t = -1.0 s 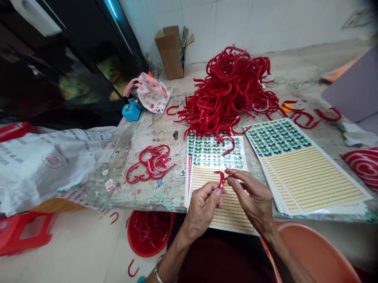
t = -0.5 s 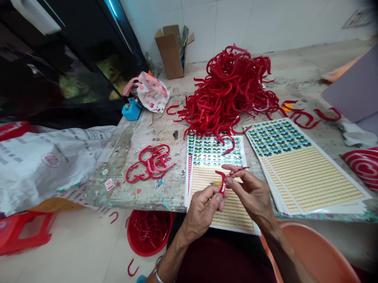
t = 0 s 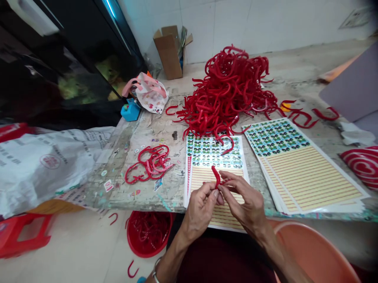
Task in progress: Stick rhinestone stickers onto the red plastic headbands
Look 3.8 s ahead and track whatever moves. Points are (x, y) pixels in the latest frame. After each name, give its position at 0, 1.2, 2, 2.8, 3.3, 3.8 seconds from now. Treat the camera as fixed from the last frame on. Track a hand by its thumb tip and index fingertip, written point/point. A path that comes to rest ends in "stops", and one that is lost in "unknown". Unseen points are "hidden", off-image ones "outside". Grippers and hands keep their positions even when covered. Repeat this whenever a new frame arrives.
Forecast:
red plastic headband: (217, 176) (215, 180) (216, 180) (155, 156) hidden hidden
small yellow craft knife: hidden hidden hidden (216, 186) (224, 153) (236, 147)
red rhinestone sticker strip: (222, 182) (219, 180) (219, 191) hidden hidden hidden
left hand: (220, 192)/(226, 192) (217, 200)/(224, 197) (215, 205)/(223, 204) (166, 167)/(165, 160) (225, 213)/(225, 188) (213, 174)/(218, 168)
right hand: (223, 191)/(222, 178) (219, 192)/(222, 173) (221, 181)/(222, 180) (219, 184)/(217, 185) (228, 153)/(225, 151) (228, 149)/(233, 156)

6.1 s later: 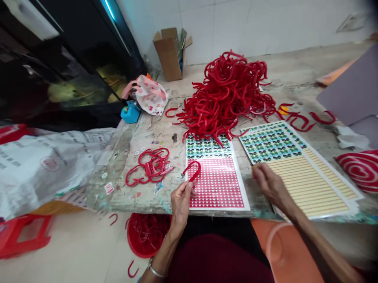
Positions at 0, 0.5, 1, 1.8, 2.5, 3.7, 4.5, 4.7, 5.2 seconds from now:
red plastic headband: (197, 164) (188, 174) (188, 174) (189, 174) (215, 151) (209, 160) (210, 164) stops
small yellow craft knife: hidden hidden hidden hidden (223, 173) (232, 172) (222, 174) stops
red rhinestone sticker strip: hidden hidden hidden (232, 198) (210, 177) (217, 169) (209, 174) stops
left hand: (191, 185)/(195, 185) (183, 194)/(188, 192) (183, 194)/(189, 193) (184, 194)/(189, 192) (203, 174)/(209, 174) (203, 178)/(209, 178) (205, 180)/(212, 180) stops
right hand: (256, 172)/(252, 172) (199, 201)/(196, 203) (194, 205)/(195, 206) (242, 177)/(243, 176) (218, 176)/(221, 176) (219, 170)/(223, 173) (209, 174)/(212, 175) stops

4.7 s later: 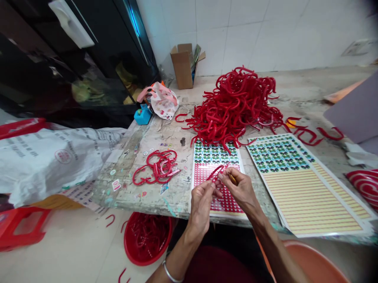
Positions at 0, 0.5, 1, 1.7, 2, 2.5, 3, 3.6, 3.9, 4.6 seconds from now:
red rhinestone sticker strip: (219, 178) (219, 178) (220, 176) (221, 179) (239, 172) (213, 173) (218, 175) (234, 163) (238, 164) (230, 163)
left hand: (215, 183)/(222, 184) (217, 183)/(221, 183) (217, 183)/(222, 184) (216, 181)/(221, 188) (216, 181)/(222, 186) (209, 179)/(214, 182) (209, 187)/(214, 190) (207, 187)/(213, 191) (209, 187)/(214, 188) (208, 192)/(213, 195)
right hand: (219, 177)/(223, 179) (219, 177)/(223, 180) (219, 176)/(224, 181) (222, 177)/(225, 184) (225, 179)/(223, 185) (223, 184)/(224, 177) (225, 166)/(222, 168) (230, 167)/(230, 171) (234, 169)/(235, 172) (226, 170)/(226, 171)

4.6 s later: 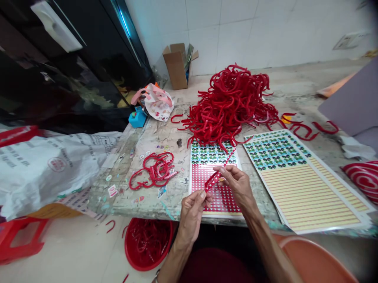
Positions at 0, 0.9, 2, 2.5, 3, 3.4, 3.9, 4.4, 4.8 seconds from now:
red rhinestone sticker strip: (226, 164) (228, 170) (228, 174) (215, 174) (215, 177) (217, 173) (222, 178) (221, 174) (214, 176)
left hand: (205, 194)/(210, 197) (210, 197)/(217, 194) (217, 195)/(220, 197) (214, 199)/(219, 198) (214, 198)/(219, 200) (213, 197)/(216, 200) (211, 193)/(214, 196) (212, 196)/(216, 200) (210, 193)/(212, 202)
right hand: (222, 171)/(222, 172) (222, 178)/(223, 179) (226, 187)/(224, 179) (216, 193)/(216, 191) (221, 182)/(218, 180) (219, 178)/(219, 180) (222, 183)/(224, 188) (221, 176)/(222, 180) (221, 181)/(220, 178)

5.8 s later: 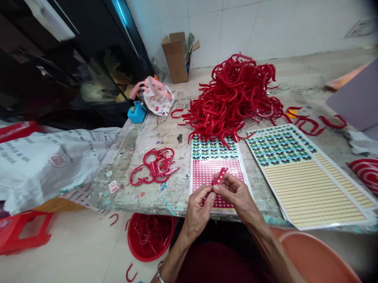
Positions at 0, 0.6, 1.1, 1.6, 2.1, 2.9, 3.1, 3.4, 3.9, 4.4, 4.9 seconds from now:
red plastic headband: (217, 179) (215, 180) (198, 179) (192, 173) (196, 174) (212, 178) (213, 176) (211, 177) (213, 175) stops
red rhinestone sticker strip: (221, 176) (217, 185) (199, 183) (194, 182) (198, 179) (215, 183) hidden hidden hidden hidden hidden
left hand: (214, 195)/(219, 190) (212, 197)/(215, 199) (193, 198)/(197, 200) (193, 190)/(197, 192) (197, 186)/(200, 193) (215, 189)/(217, 195) (213, 188)/(216, 192) (212, 187)/(213, 195) (212, 188)/(215, 193) (213, 185)/(217, 190) (213, 185)/(216, 191)
right hand: (216, 186)/(215, 177) (221, 176)/(219, 183) (206, 171)/(198, 177) (199, 176)/(196, 176) (201, 178)/(203, 179) (219, 182)/(219, 185) (218, 181)/(218, 183) (218, 181)/(218, 185) (218, 178)/(217, 180) stops

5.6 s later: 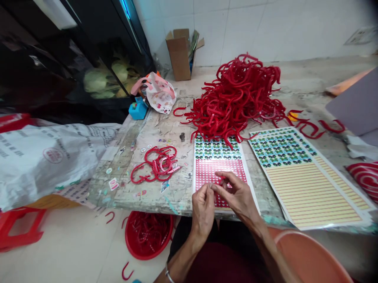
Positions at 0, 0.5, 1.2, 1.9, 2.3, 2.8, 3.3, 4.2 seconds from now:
red plastic headband: (221, 183) (217, 190) (201, 181) (147, 150) hidden hidden hidden hidden
red plastic headband: hidden hidden hidden (228, 140) (245, 146) (243, 146) (243, 154) (195, 163)
red plastic headband: hidden hidden hidden hidden (249, 141) (259, 154) (269, 156) (266, 156)
left hand: (212, 186)/(216, 197) (210, 187)/(213, 203) (200, 186)/(205, 190) (161, 160)/(160, 154) (218, 171)/(221, 170) (225, 175)/(228, 176) (226, 169)/(231, 173) (192, 186)/(192, 186)
right hand: (215, 186)/(215, 175) (214, 192)/(214, 175) (222, 172)/(218, 169) (230, 144)/(230, 147) (252, 153)/(246, 155) (248, 166)/(245, 165) (258, 180)/(250, 182) (228, 179)/(228, 181)

